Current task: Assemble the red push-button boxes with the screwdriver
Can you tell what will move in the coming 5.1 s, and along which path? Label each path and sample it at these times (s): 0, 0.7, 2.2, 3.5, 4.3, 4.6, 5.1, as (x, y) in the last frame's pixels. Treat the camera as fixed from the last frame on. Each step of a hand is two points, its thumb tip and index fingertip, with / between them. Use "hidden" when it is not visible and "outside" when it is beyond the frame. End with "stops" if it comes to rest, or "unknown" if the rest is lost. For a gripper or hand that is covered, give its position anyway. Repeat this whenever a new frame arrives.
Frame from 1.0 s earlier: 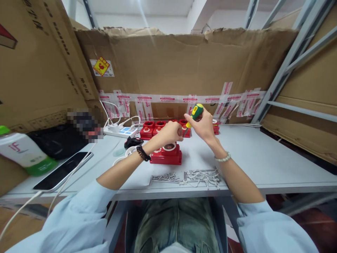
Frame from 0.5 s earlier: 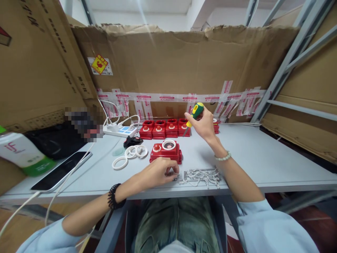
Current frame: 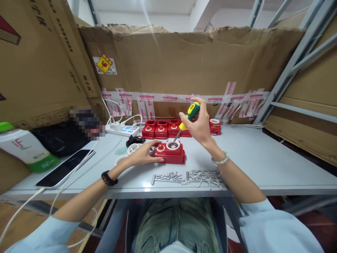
green and yellow screwdriver: (190, 115) (176, 127) (174, 129) (177, 127) stops
red push-button box cover: (169, 150) (181, 150) (182, 150) (177, 149) (172, 151) (169, 149) (169, 149)
red push-button box base: (170, 159) (183, 158) (183, 158) (177, 156) (171, 158) stops
white plastic ring: (173, 145) hidden (187, 145) hidden hidden hidden hidden
left hand: (164, 159)/(163, 142) (180, 160)/(175, 148) (180, 158)/(179, 141) (178, 151)/(174, 153) (178, 149)/(174, 149) stops
right hand: (182, 114)/(190, 102) (170, 128)/(172, 118) (168, 127)/(166, 118) (166, 129)/(171, 122) (167, 130)/(168, 120) (165, 129)/(169, 123) (166, 128)/(173, 127)

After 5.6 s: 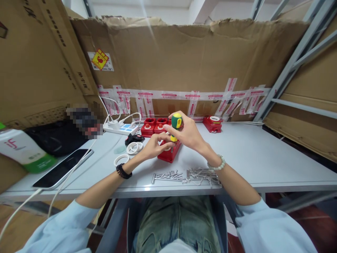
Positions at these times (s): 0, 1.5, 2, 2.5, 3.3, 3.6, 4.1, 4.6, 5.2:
green and yellow screwdriver: (176, 124) (184, 114) (186, 113) (185, 115) (173, 125) (172, 127) (168, 125) stops
red push-button box base: (169, 156) (170, 153) (170, 152) (170, 152) (175, 159) stops
silver screw: hidden (172, 141) (172, 172) hidden hidden hidden hidden hidden hidden
left hand: (176, 144)/(173, 147) (172, 144)/(169, 144) (173, 173)/(173, 174) (165, 149)/(164, 139) (177, 157)/(176, 134) (177, 158)/(177, 135) (177, 158)/(179, 135) (172, 147)/(173, 135) (173, 146)/(171, 147)
right hand: (165, 126)/(170, 122) (173, 116)/(179, 114) (175, 114)/(181, 111) (175, 116)/(182, 104) (166, 128)/(168, 116) (163, 129)/(167, 118) (158, 123)/(165, 118) (165, 129)/(161, 117) (159, 128)/(164, 118)

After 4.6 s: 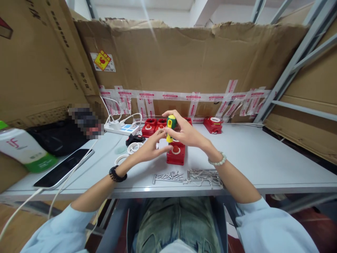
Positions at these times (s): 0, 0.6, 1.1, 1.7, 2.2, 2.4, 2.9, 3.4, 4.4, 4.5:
left hand: (173, 148)/(174, 136) (174, 147)/(172, 148) (173, 148)/(173, 147) (175, 150)/(172, 149) (174, 149)/(172, 150) (177, 148)/(167, 149) (175, 148)/(174, 148) (175, 145)/(172, 144) stops
right hand: (167, 130)/(162, 118) (161, 129)/(166, 119) (165, 132)/(164, 121) (161, 135)/(163, 128) (162, 132)/(168, 126) (163, 130)/(175, 128) (162, 130)/(174, 129) (162, 130)/(171, 129) (166, 133)/(170, 130) (166, 132)/(171, 130)

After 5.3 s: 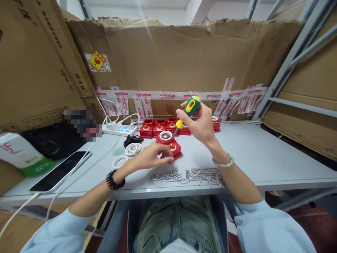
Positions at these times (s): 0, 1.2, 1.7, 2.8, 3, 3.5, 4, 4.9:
green and yellow screwdriver: (190, 109) (180, 137) (188, 128) (190, 127) (189, 127) (189, 128) (188, 127) (185, 132)
red push-button box cover: (170, 143) (169, 143) (172, 127) (174, 125) (174, 125) (174, 125) (174, 125) (170, 129)
white plastic ring: (165, 135) (167, 136) (173, 121) (176, 119) (175, 119) (175, 119) (175, 119) (170, 123)
black rubber gasket: hidden hidden (165, 139) (156, 130) (138, 131) (133, 139) stops
small round pale button cap: hidden hidden hidden hidden hidden hidden (166, 142) (134, 136)
left hand: (174, 159)/(172, 160) (172, 145)/(169, 133) (160, 135)/(158, 126) (161, 131)/(164, 128) (145, 132)/(145, 131) (156, 140)/(158, 139) (169, 149)/(165, 142) (143, 138)/(140, 129)
right hand: (177, 111)/(181, 109) (173, 151)/(178, 139) (176, 138)/(184, 131) (178, 135)/(187, 129) (177, 136)/(188, 130) (177, 136)/(186, 130) (177, 136)/(186, 130) (176, 141)/(186, 133)

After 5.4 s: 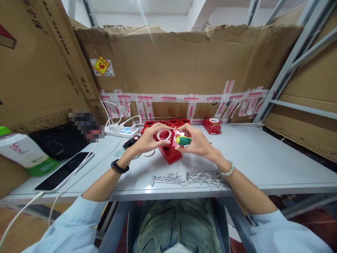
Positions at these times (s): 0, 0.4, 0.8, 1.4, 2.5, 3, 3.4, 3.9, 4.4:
green and yellow screwdriver: (184, 141) (184, 136) (188, 133) (184, 142) (188, 135) (183, 141) (178, 150) (183, 143) (186, 140)
red push-button box cover: (170, 137) (176, 129) (178, 133) (174, 134) (181, 126) (175, 132) (166, 147) (173, 134) (177, 131)
white plastic ring: (164, 135) (169, 130) (171, 135) (167, 135) (173, 129) (167, 134) (162, 140) (165, 135) (152, 131)
left hand: (171, 142)/(171, 130) (168, 130)/(171, 125) (170, 139)/(173, 129) (168, 131)/(170, 136) (169, 140)/(174, 130) (169, 132)/(167, 138) (166, 127)/(163, 141) (168, 135)/(169, 136) (154, 130)/(152, 135)
right hand: (176, 147)/(180, 134) (172, 145)/(177, 120) (178, 133)/(175, 128) (174, 149)/(173, 125) (176, 141)/(182, 118) (173, 147)/(177, 122) (174, 150)/(166, 135) (172, 150)/(175, 123) (176, 144)/(179, 119)

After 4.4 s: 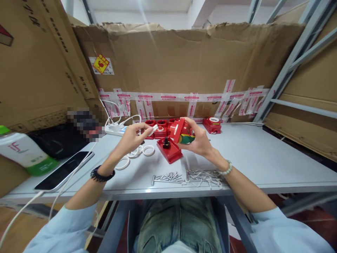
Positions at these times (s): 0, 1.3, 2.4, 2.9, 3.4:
green and yellow screwdriver: (186, 139) (190, 129) (179, 143) (178, 144) (182, 144)
red push-button box cover: (177, 130) (167, 139) (167, 144) (167, 143) (175, 140)
white plastic ring: (152, 130) (139, 159) stops
left hand: (155, 129)/(152, 134) (158, 146)/(171, 132) (161, 148)/(160, 143) (162, 149)/(165, 140) (166, 146)/(170, 130)
right hand: (176, 143)/(179, 118) (177, 138)/(182, 121) (172, 148)/(176, 143) (170, 153)/(175, 140) (180, 151)/(182, 138)

